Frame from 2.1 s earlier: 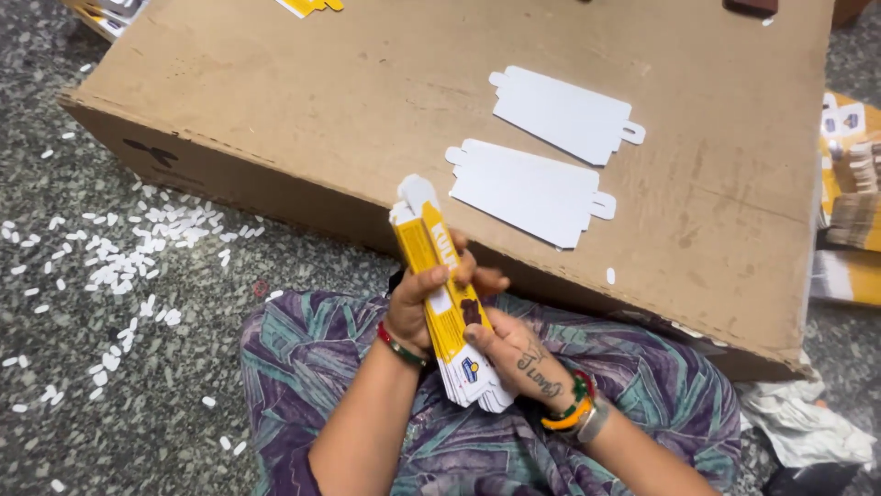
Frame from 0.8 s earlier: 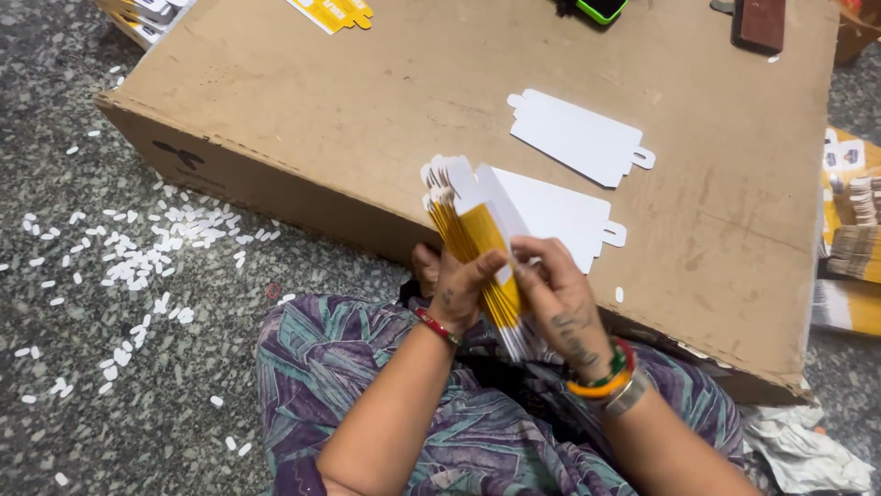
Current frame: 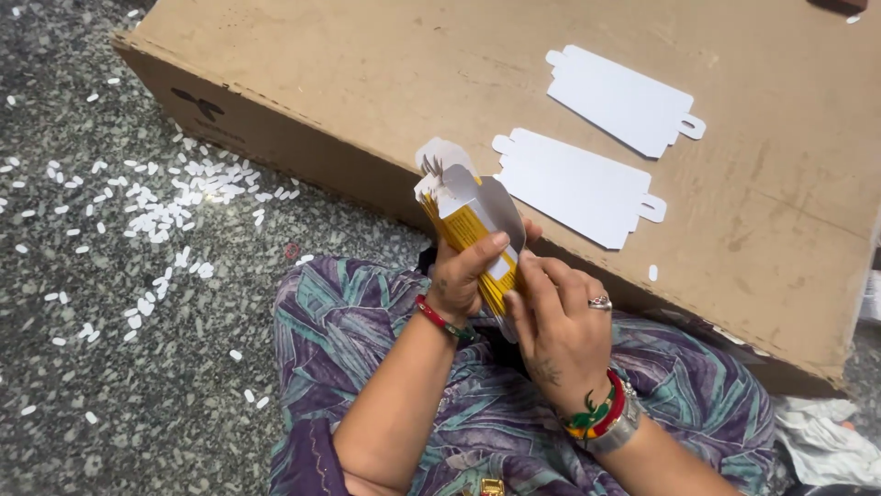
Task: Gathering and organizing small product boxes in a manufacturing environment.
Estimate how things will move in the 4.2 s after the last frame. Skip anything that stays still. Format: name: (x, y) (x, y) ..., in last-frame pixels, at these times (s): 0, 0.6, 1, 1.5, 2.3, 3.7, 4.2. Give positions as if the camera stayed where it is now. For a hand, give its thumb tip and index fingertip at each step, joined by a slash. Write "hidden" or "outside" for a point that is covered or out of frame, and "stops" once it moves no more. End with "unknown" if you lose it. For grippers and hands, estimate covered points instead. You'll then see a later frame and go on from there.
bundle of folded yellow cartons: (465, 245) (490, 257) (479, 246) (511, 257) (540, 250) (567, 246) (543, 245)
white and yellow carton blank: (493, 234) (525, 256) (503, 240) hidden hidden hidden hidden
left hand: (499, 241)/(504, 199) (521, 267)/(526, 219) (534, 269)/(527, 245) (533, 246)/(533, 207) (486, 329)/(479, 263) (576, 280)/(559, 212) (530, 237)/(491, 174)
right hand: (513, 292)/(528, 255) (538, 280)/(549, 263) (529, 313)/(529, 272) (528, 302)/(515, 293) (544, 288)/(534, 282) (572, 282)/(558, 271) (549, 292)/(544, 277)

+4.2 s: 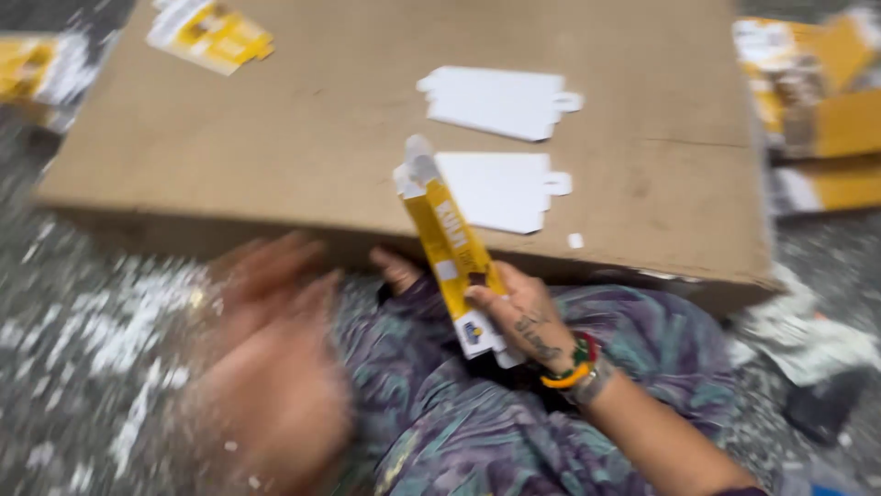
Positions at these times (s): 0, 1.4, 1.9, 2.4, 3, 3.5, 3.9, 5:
bundle of folded yellow cartons: (452, 251) (372, 315) (395, 281) (389, 272) (355, 279) (360, 277) (398, 285) (387, 305)
white and yellow carton blank: (493, 190) (469, 192) (453, 167) (399, 245) (389, 259) (370, 269) hidden hidden
left hand: (412, 253)/(371, 205) (367, 305)/(372, 272) (396, 280)/(396, 240) (411, 258)/(399, 229) (388, 268)/(375, 212) (396, 271)/(396, 245) (389, 295)/(399, 252) (377, 282)/(385, 245)
right hand: (469, 293)/(467, 279) (484, 230)/(478, 203) (500, 175)/(486, 169) (451, 259)/(432, 232) (435, 281)/(452, 238) (440, 317)/(419, 285) (456, 314)/(448, 317) (464, 272)/(467, 253)

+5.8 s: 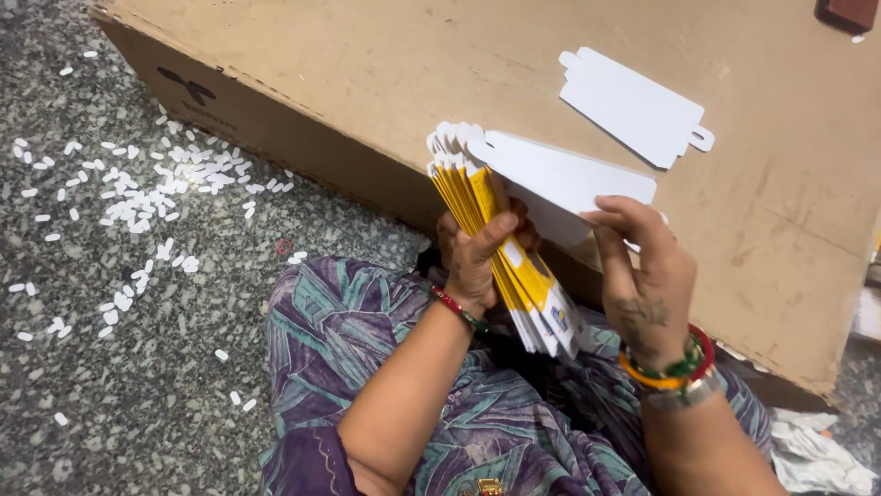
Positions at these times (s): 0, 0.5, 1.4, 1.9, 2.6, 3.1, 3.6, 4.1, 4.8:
bundle of folded yellow cartons: (501, 241) (529, 227) (509, 233) (488, 237) (502, 257) (500, 246) (502, 247) (516, 268) (588, 295)
white and yellow carton blank: (564, 186) (574, 192) (558, 224) (536, 231) (525, 253) hidden hidden hidden hidden
left hand: (514, 223)/(511, 199) (503, 162)/(520, 169) (553, 231)/(549, 199) (515, 235)/(506, 191) (517, 247)/(524, 200) (472, 207)/(465, 185) (458, 205)/(486, 192) (463, 235)/(437, 189) (329, 368)/(338, 360)
right hand: (608, 226)/(609, 206) (631, 183)/(621, 173) (562, 250)/(561, 214) (531, 264)/(578, 226) (530, 290)/(518, 289) (504, 303)/(527, 296) (503, 303)/(530, 283) (532, 293)/(536, 282) (600, 311)/(584, 301)

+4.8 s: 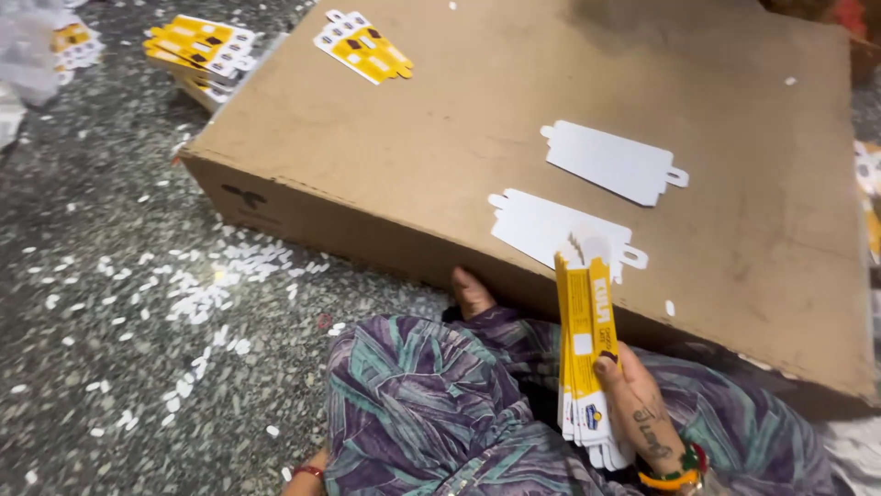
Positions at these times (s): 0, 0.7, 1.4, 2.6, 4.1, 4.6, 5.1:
bundle of folded yellow cartons: (589, 344) (622, 317) (503, 272) (385, 388) (368, 398) (301, 364) hidden
bundle of folded yellow cartons: hidden (337, 371) (420, 300) hidden hidden hidden hidden
white and yellow carton blank: (553, 231) (553, 231) (553, 231) (553, 231) (553, 231) (553, 231) (513, 233)
left hand: (357, 462)/(365, 452) (340, 405)/(316, 384) (437, 350)/(417, 292) (395, 445)/(354, 358) (355, 447)/(331, 388) (314, 374)/(288, 372) (350, 465)/(355, 424)
right hand: (603, 358)/(588, 352) (631, 342)/(614, 330) (511, 304)/(504, 281) (489, 398)/(520, 281) (400, 426)/(389, 360) (548, 308)/(549, 282) (542, 255)/(541, 241)

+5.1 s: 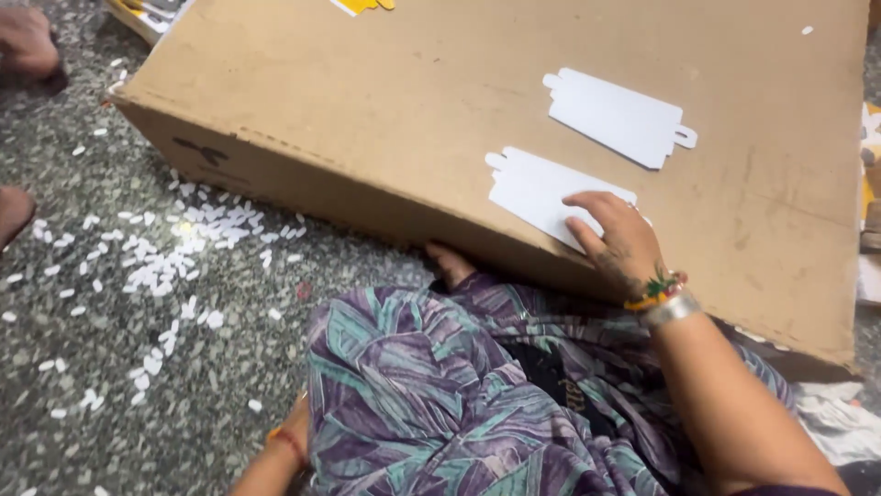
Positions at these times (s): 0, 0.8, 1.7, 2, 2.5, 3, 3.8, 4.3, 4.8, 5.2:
white and yellow carton blank: (553, 197) (550, 175) (596, 246) (570, 239) (547, 243) (479, 273) (526, 234) (525, 233) (481, 204) (477, 225)
white and yellow carton blank: (615, 117) (615, 117) (615, 117) (615, 117) (615, 117) (621, 114) (572, 164) (586, 166) (517, 212) (508, 218)
left hand: (356, 428)/(360, 387) (333, 424)/(338, 415) (539, 229)/(559, 205) (529, 227)/(544, 199) (498, 216)/(538, 214) (439, 226)/(469, 230) (497, 192)/(518, 183) (508, 195)/(523, 183) (510, 199)/(531, 181) (493, 201)/(521, 184)
right hand: (575, 218)/(573, 200) (576, 201)/(557, 184) (578, 278)/(651, 215) (576, 278)/(594, 242) (566, 280)/(569, 263) (589, 158)/(615, 118) (611, 174)/(600, 165) (639, 195)/(633, 176) (548, 244)/(543, 221) (531, 248)/(552, 201)

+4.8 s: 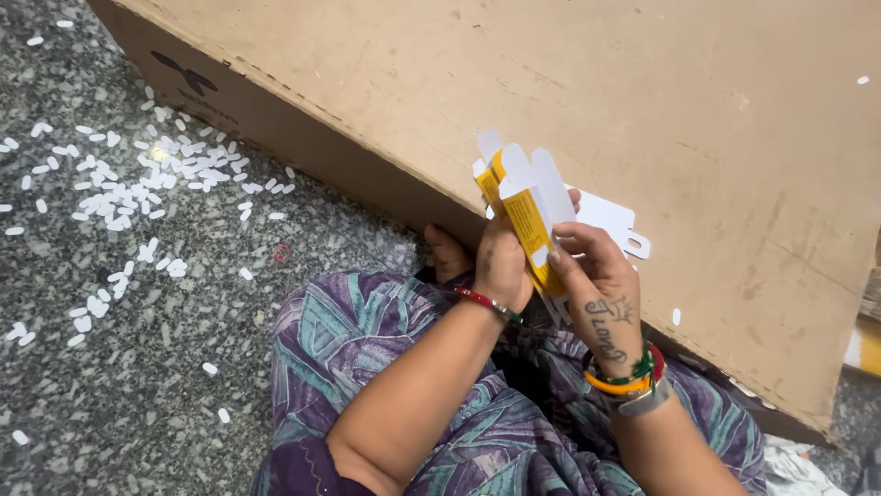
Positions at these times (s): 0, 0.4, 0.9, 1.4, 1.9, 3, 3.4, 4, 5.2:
white and yellow carton blank: (498, 200) (494, 223) (481, 214) (471, 232) (486, 231) (496, 243) (504, 253) (491, 254) (678, 308)
white and yellow carton blank: (599, 223) (599, 223) (599, 223) (567, 211) (533, 207) hidden hidden hidden hidden
left hand: (526, 199)/(551, 182) (511, 198)/(541, 184) (512, 202)/(515, 197) (471, 189)/(478, 181) (489, 191)/(492, 192) (485, 187)/(516, 192) (489, 198)/(508, 207) (465, 224)/(490, 211) (330, 328)/(329, 316)
right hand: (556, 256)/(557, 230) (540, 258)/(576, 212) (524, 290)/(515, 254) (554, 250)/(574, 196) (586, 210)/(583, 188) (534, 276)/(522, 274) (517, 305)/(516, 301) (512, 298)/(517, 306) (691, 318)/(662, 308)

